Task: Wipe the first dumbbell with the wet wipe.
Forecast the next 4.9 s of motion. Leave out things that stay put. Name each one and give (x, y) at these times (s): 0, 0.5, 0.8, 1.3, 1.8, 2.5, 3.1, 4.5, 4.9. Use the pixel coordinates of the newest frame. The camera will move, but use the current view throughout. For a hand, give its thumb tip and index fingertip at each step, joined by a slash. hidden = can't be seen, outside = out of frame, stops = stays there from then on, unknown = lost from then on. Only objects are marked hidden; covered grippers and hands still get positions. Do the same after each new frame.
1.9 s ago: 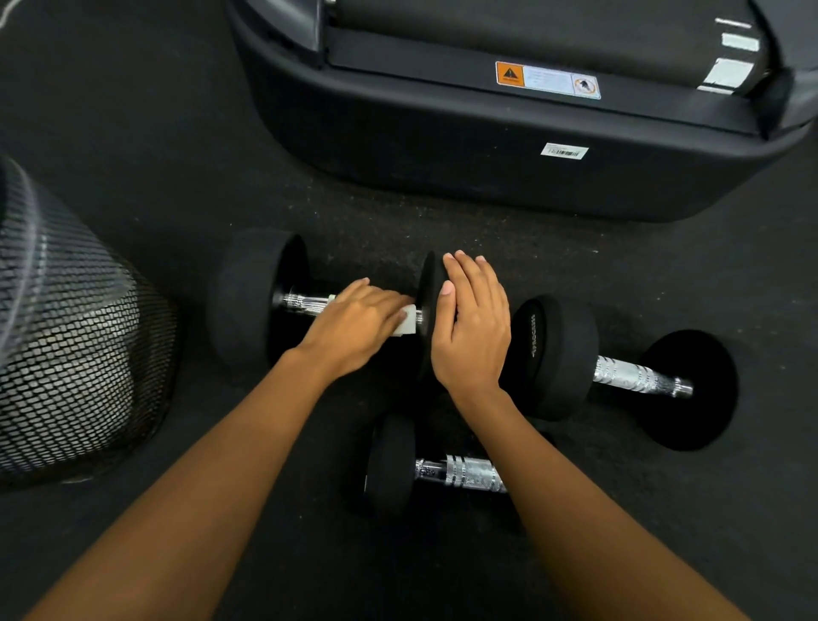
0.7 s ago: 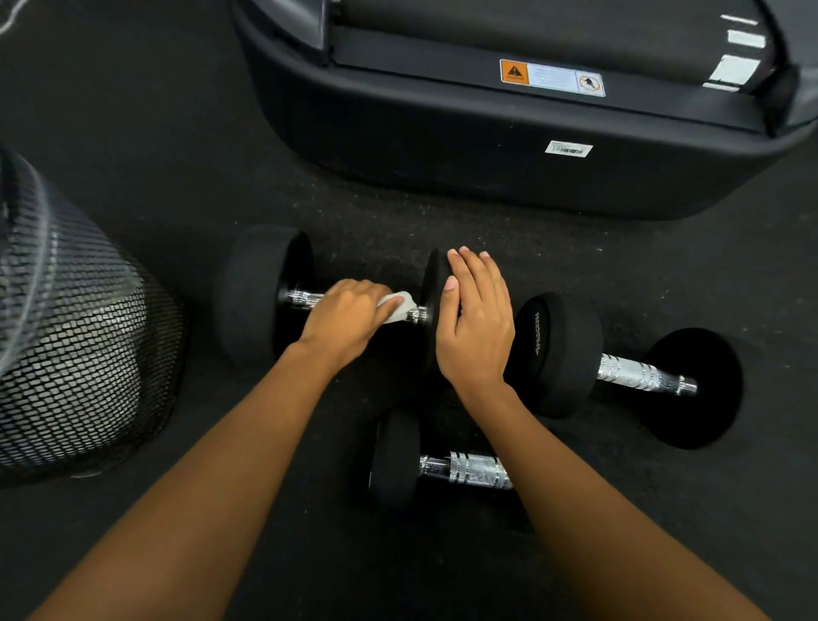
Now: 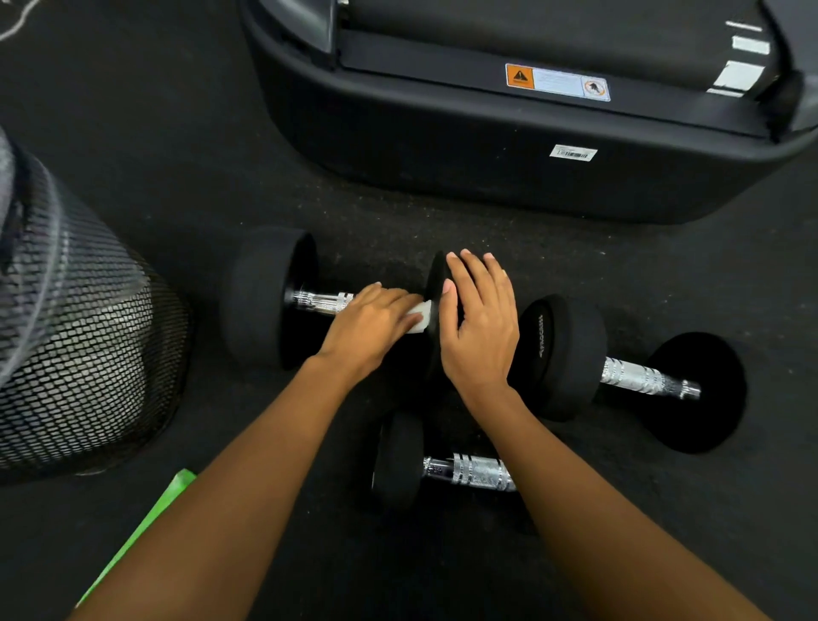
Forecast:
white wet wipe: (418, 316) (402, 314) (393, 313) (398, 312) stops
left hand: (415, 314)/(417, 291) (399, 317)/(402, 295) (380, 321)/(385, 296) (388, 307)/(393, 288) (400, 296)/(396, 294) (398, 328)/(402, 300) (390, 332)/(398, 308) (385, 303)/(386, 301) (392, 291)/(387, 294)

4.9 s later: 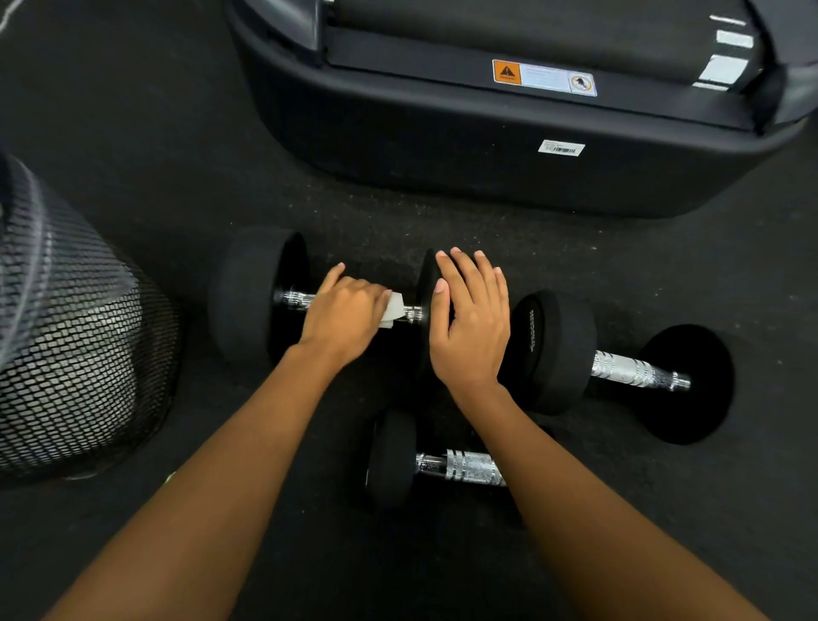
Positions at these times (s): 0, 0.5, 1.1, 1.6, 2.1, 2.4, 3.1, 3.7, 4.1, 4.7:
white wet wipe: (394, 309) (401, 308) (410, 319) (379, 311) (394, 311) (396, 312) (413, 315) (388, 316) (401, 317) (392, 312)
left hand: (383, 288)/(379, 292) (392, 287)/(382, 298) (410, 310)/(413, 296) (371, 329)/(378, 305) (391, 293)/(387, 294) (394, 300)/(390, 290) (411, 305)/(410, 296) (372, 328)/(379, 308) (392, 321)/(396, 302) (387, 298)/(384, 294)

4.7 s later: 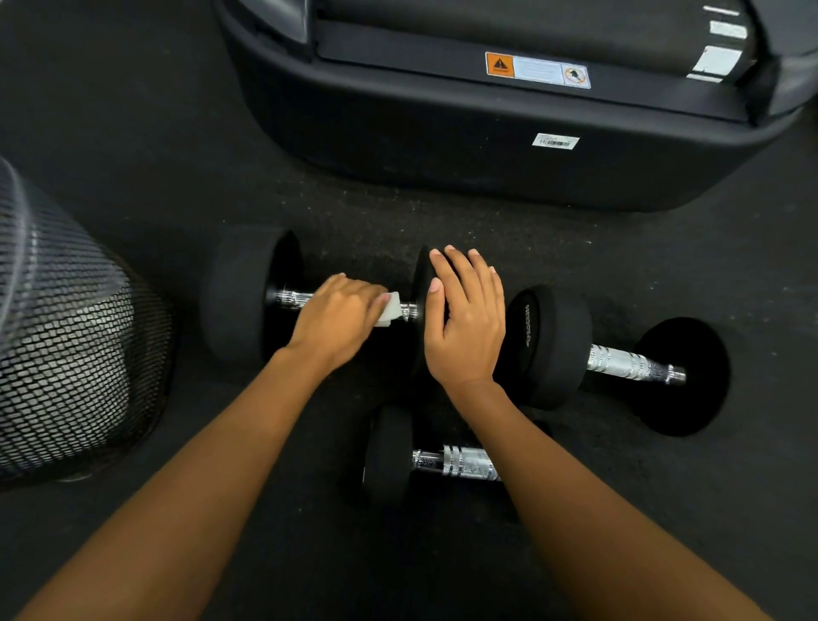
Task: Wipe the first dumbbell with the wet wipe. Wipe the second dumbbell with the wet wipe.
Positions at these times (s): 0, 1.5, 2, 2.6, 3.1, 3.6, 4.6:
white wet wipe: (389, 309) (385, 311) (407, 316) (403, 317) (390, 316) (386, 312) (585, 241)
left hand: (384, 295)/(381, 291) (378, 320)/(384, 299) (400, 313)/(401, 299) (401, 306)/(408, 292) (391, 311)/(397, 284) (387, 306)/(384, 285) (597, 245)/(582, 190)
right hand: (442, 279)/(440, 250) (441, 278)/(441, 250) (441, 277)/(440, 250) (441, 277)/(440, 250) (441, 279)/(439, 250) (441, 280)/(438, 251) (595, 223)/(573, 222)

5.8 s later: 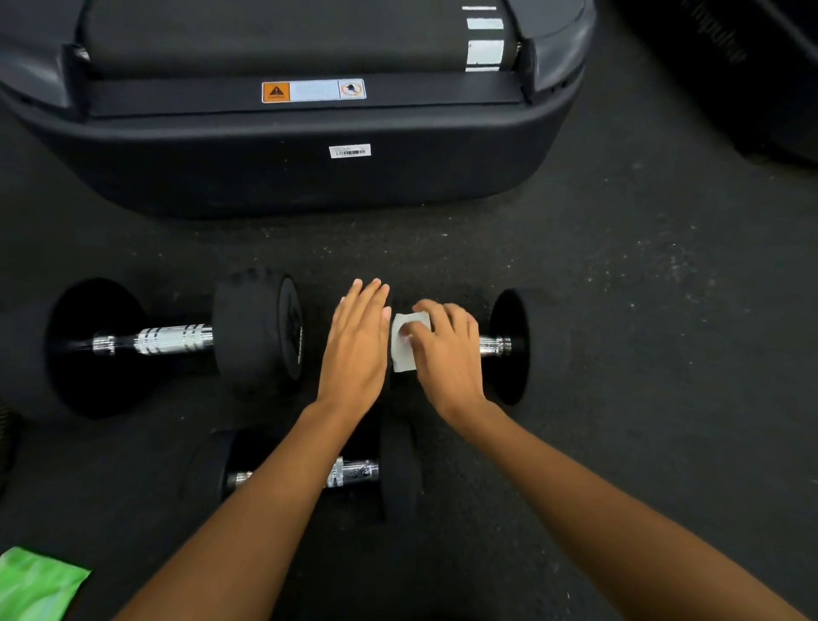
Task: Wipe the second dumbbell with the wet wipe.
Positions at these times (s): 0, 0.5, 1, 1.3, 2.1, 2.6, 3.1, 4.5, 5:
right hand: (416, 346)/(411, 330) (406, 344)/(401, 323) (417, 344)/(415, 323) (425, 351)/(413, 336) (405, 338)/(403, 330) (409, 360)/(402, 340) (409, 340)/(404, 325) (431, 356)/(423, 341) (430, 360)/(419, 341)

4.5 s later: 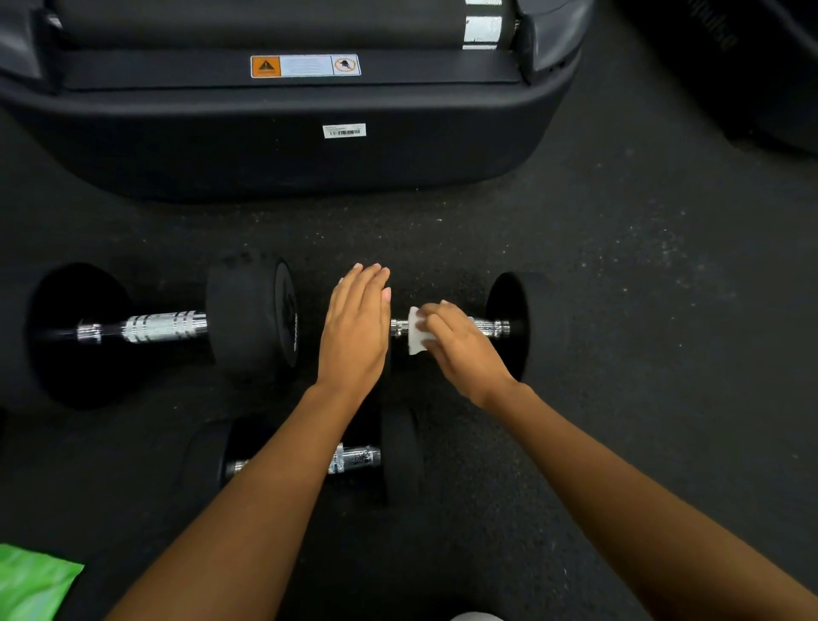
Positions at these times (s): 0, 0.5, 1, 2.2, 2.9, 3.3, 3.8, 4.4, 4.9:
white wet wipe: (419, 330) (415, 330) (404, 327) (419, 333) (399, 331) (425, 333) (422, 332) (424, 329) (415, 328)
right hand: (429, 341)/(421, 327) (428, 346)/(418, 327) (415, 314)/(411, 314) (424, 335)/(412, 314) (404, 324)/(395, 304) (429, 336)/(419, 313) (430, 334)/(422, 308) (431, 315)/(423, 310) (421, 314)/(418, 315)

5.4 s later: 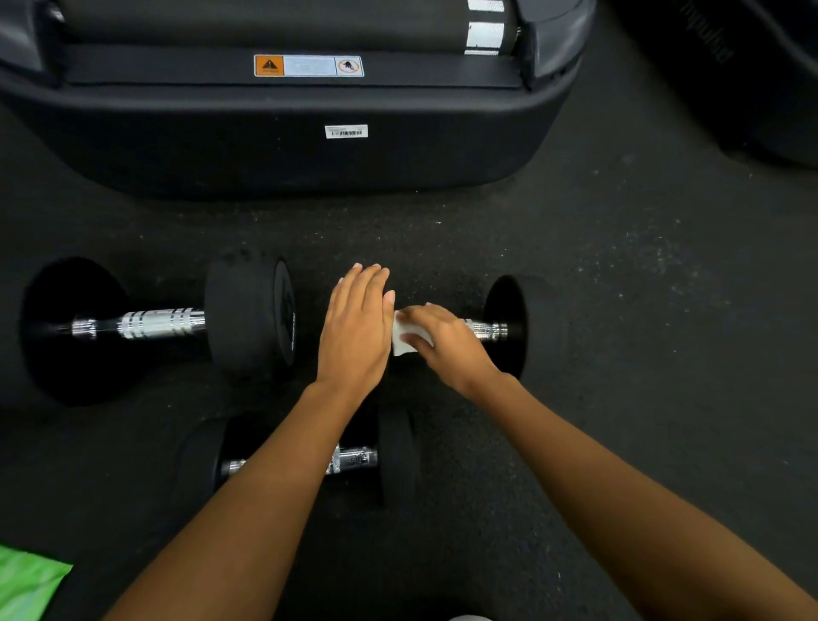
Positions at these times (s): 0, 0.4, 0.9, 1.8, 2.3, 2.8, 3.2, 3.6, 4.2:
white wet wipe: (405, 334) (409, 333) (424, 333) (407, 335) (415, 335) (405, 334) (418, 333) (422, 329) (401, 336)
right hand: (405, 332)/(399, 313) (421, 348)/(413, 328) (435, 343)/(429, 327) (415, 337)/(405, 314) (418, 334)/(407, 313) (412, 343)/(404, 321) (429, 349)/(418, 326) (430, 322)/(423, 304) (407, 327)/(394, 309)

